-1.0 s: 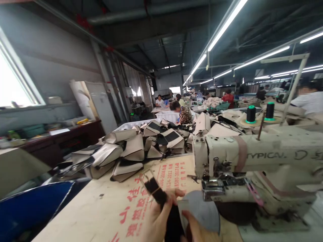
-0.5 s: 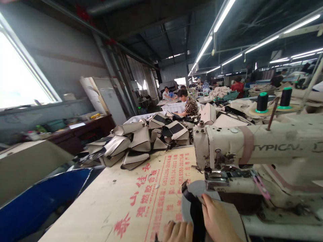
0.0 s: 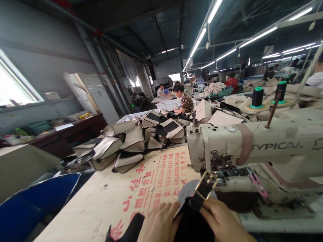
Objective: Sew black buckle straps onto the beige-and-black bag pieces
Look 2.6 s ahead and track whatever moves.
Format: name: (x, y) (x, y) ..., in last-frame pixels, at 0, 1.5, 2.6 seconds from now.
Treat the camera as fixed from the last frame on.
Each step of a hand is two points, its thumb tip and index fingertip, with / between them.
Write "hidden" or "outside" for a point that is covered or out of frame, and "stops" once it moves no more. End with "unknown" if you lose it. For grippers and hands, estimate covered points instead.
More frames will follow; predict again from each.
beige-and-black bag with buckle strap: (191, 225) (199, 240) (213, 234)
right hand: (201, 211)/(191, 198) outside (212, 218)/(217, 225)

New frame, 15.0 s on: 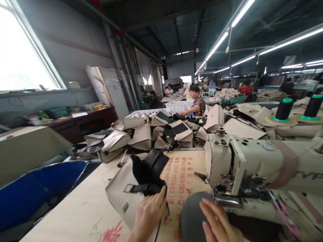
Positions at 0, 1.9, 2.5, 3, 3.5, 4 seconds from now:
beige-and-black bag with buckle strap: (137, 190) outside outside outside outside outside
right hand: (208, 223)/(202, 205) outside/(205, 226) unknown

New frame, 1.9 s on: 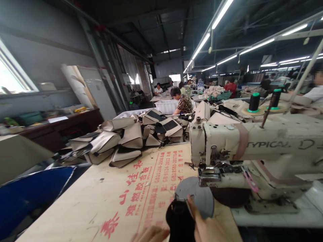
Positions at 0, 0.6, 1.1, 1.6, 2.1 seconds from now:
beige-and-black bag with buckle strap: (180, 223) (186, 219) (191, 215) (190, 215) (196, 206)

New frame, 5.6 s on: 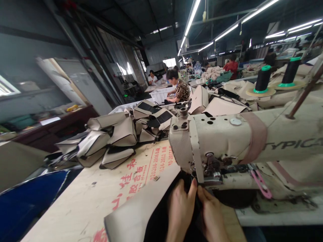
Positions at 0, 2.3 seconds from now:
left hand: (193, 181)/(191, 189) (191, 181)/(184, 194)

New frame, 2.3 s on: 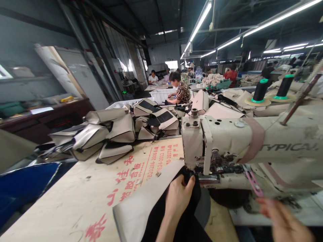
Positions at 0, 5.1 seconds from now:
beige-and-black bag with buckle strap: (159, 208) (110, 223)
left hand: (191, 178)/(184, 190) (148, 221)/(155, 211)
right hand: (268, 202)/(264, 198) (176, 218)/(175, 214)

